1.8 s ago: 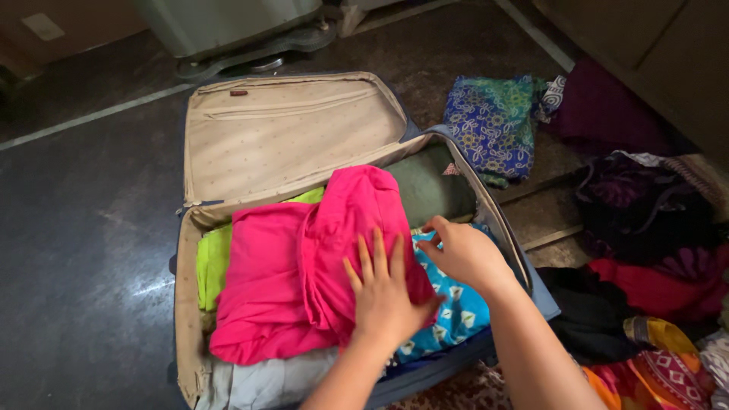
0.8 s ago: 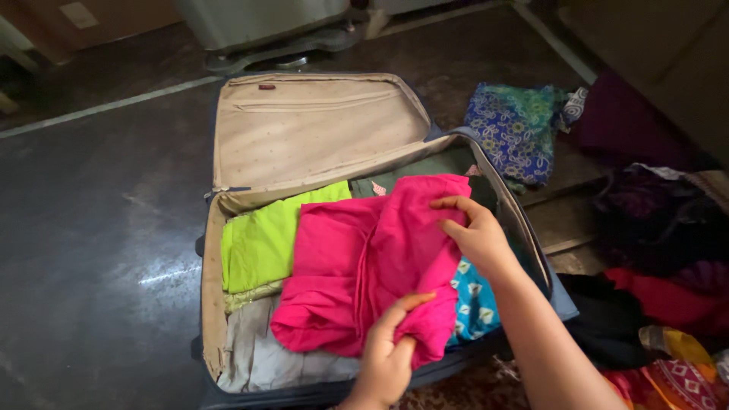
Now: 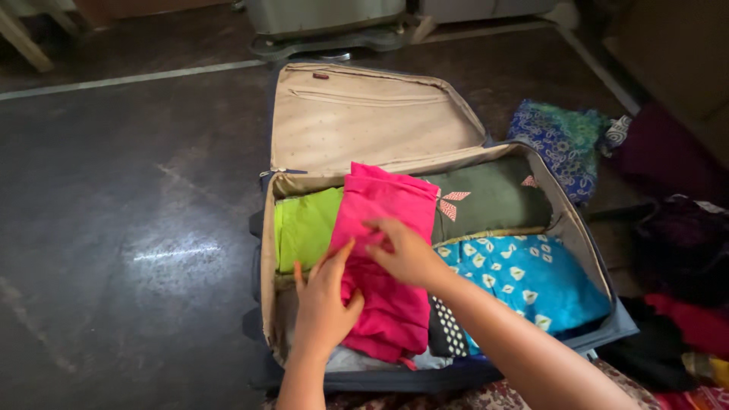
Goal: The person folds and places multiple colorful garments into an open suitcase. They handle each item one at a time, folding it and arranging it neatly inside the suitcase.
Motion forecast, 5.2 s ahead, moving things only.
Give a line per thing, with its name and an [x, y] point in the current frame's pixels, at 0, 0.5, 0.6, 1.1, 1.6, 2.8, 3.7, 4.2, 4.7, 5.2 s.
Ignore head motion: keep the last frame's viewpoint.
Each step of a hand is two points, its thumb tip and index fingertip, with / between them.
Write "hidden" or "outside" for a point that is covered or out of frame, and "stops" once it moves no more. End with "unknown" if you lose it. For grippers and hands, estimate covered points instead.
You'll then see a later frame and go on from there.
bright pink garment: [385, 260] [377, 259] [377, 259] [370, 252] [372, 253] [366, 258] [365, 267] [388, 251] [505, 264] [505, 281]
left hand: [356, 288]/[350, 248] [344, 320]/[349, 299] [344, 331]/[349, 297] [314, 294]/[312, 278] [326, 302]/[335, 291] [391, 287]/[371, 244] [409, 300]/[429, 314] [368, 300]/[393, 287] [422, 292]/[450, 301] [408, 282]/[383, 291]
right hand: [368, 251]/[366, 223] [392, 348]/[382, 299] [405, 353]/[393, 300] [400, 328]/[395, 312] [394, 325]/[387, 309] [369, 363]/[347, 332] [401, 235]/[404, 232] [448, 246]/[441, 233] [569, 274]/[563, 265] [581, 291]/[581, 277]

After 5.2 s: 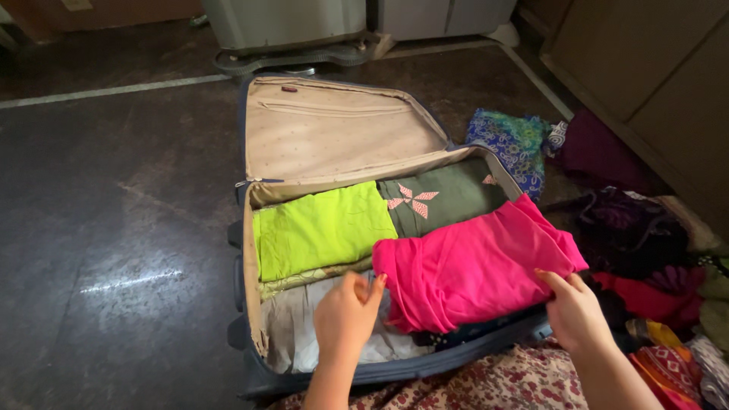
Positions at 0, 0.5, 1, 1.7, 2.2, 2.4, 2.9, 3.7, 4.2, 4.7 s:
bright pink garment: [476, 271] [469, 284] [467, 287] [465, 287] [462, 288] [462, 291] [464, 291] [515, 275] stops
white zigzag-patterned garment: [712, 362] [712, 362] [712, 362] [712, 362] [712, 362] [712, 362] [712, 362] [712, 362] [720, 359] outside
left hand: [388, 278]/[365, 291] [465, 337]/[435, 268] [452, 356]/[428, 278] [451, 358]/[431, 283] [452, 357]/[431, 282] [452, 357]/[431, 282] [449, 361]/[429, 287] [502, 302]/[495, 272] [560, 310]/[559, 287] [573, 307]/[572, 288]
right hand: [543, 273]/[541, 261] [480, 282]/[496, 233] [496, 329]/[496, 249] [493, 331]/[492, 253] [490, 329]/[489, 251] [488, 327]/[488, 251] [484, 328]/[486, 249] [706, 367]/outside outside outside

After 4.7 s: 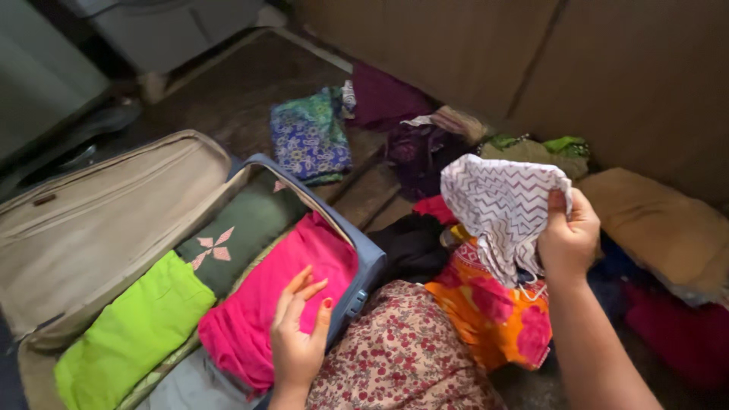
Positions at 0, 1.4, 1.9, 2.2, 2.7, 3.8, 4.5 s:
white zigzag-patterned garment: [501, 211] [138, 393] [109, 400] [163, 332] [118, 333] [129, 328] [133, 332]
left hand: [326, 302]/[321, 284] [113, 409]/[151, 350] outside/[30, 408] outside/[43, 391] outside/[23, 409] [121, 405]/[100, 361] [143, 333]/[103, 315]
right hand: [554, 191]/[542, 196] outside/[245, 350] [226, 359]/[223, 341] [260, 269]/[256, 261] [204, 257]/[194, 245] [209, 267]/[207, 247] [145, 331]/[131, 291]

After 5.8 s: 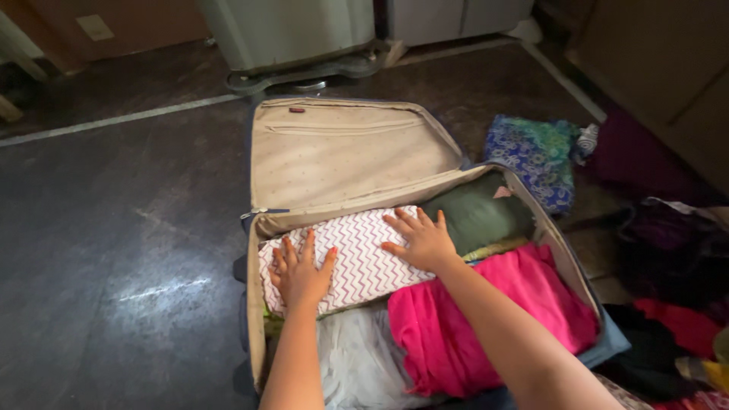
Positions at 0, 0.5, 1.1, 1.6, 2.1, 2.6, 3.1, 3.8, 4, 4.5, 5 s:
orange garment with pink roses: [695, 404] [695, 404] [695, 404] [695, 404] [695, 404] outside outside outside [544, 295] [457, 323] [388, 306]
left hand: [335, 251]/[310, 230] [334, 253]/[309, 231] [328, 253]/[309, 234] [338, 244]/[327, 233] [550, 293]/[550, 269] [566, 315]/[567, 293] [547, 313]/[547, 290] [504, 308]/[503, 283] [422, 280]/[451, 262] [375, 292]/[383, 270] [316, 283]/[318, 255]
right hand: [383, 249]/[386, 215] [444, 228]/[452, 201] [445, 227]/[454, 201] [532, 307]/[530, 279] [703, 379]/[728, 350] outside outside outside [517, 320]/[537, 328] outside/[416, 379] [469, 304]/[469, 281]

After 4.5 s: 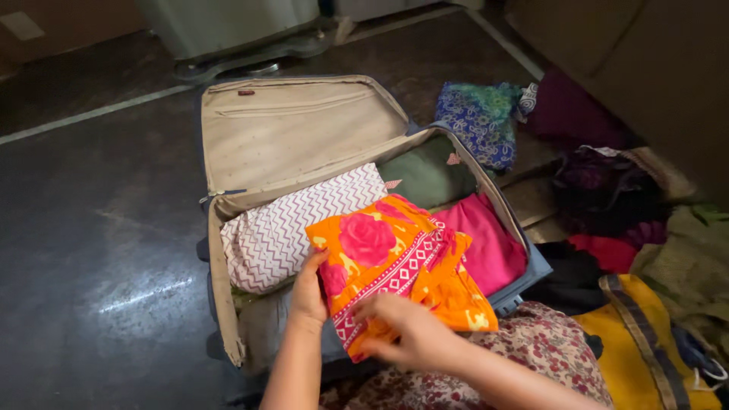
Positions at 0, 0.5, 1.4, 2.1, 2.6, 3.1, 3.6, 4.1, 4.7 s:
orange garment with pink roses: [393, 268] [323, 258] [349, 236] [354, 242] [382, 242] [388, 241] [340, 283] [309, 310] [307, 315]
left hand: [325, 254]/[332, 235] [262, 250]/[263, 224] [413, 334]/[413, 277] [326, 267]/[301, 241] [339, 271]/[319, 243] [341, 275]/[319, 266] [290, 269]/[256, 247] [252, 306]/[232, 266] [297, 348]/[277, 264]
right hand: [364, 351]/[360, 320] [405, 251]/[404, 231] [415, 215]/[399, 211] [359, 234]/[354, 201] [423, 244]/[434, 210] [433, 236]/[450, 221] [369, 309]/[368, 302] [364, 358]/[356, 351] [359, 365]/[311, 281]

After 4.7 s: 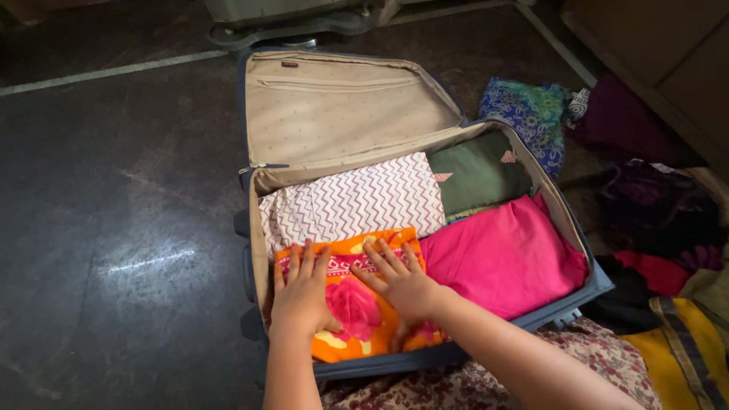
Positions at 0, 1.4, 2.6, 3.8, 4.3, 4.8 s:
orange garment with pink roses: [355, 298] [368, 297] [389, 273] stops
yellow garment with dark striped border: [681, 355] [681, 355] [681, 355] [695, 382] [685, 380] [682, 374]
left hand: [339, 330]/[324, 243] [400, 347]/[377, 250] [404, 278]/[392, 230] [405, 277]/[394, 230] [406, 277]/[393, 230] [398, 274]/[385, 227]
right hand: [399, 355]/[356, 264] [481, 318]/[471, 231] [523, 244]/[533, 206] [594, 347]/[594, 341] [597, 342]/[603, 337] [651, 339]/[656, 330]

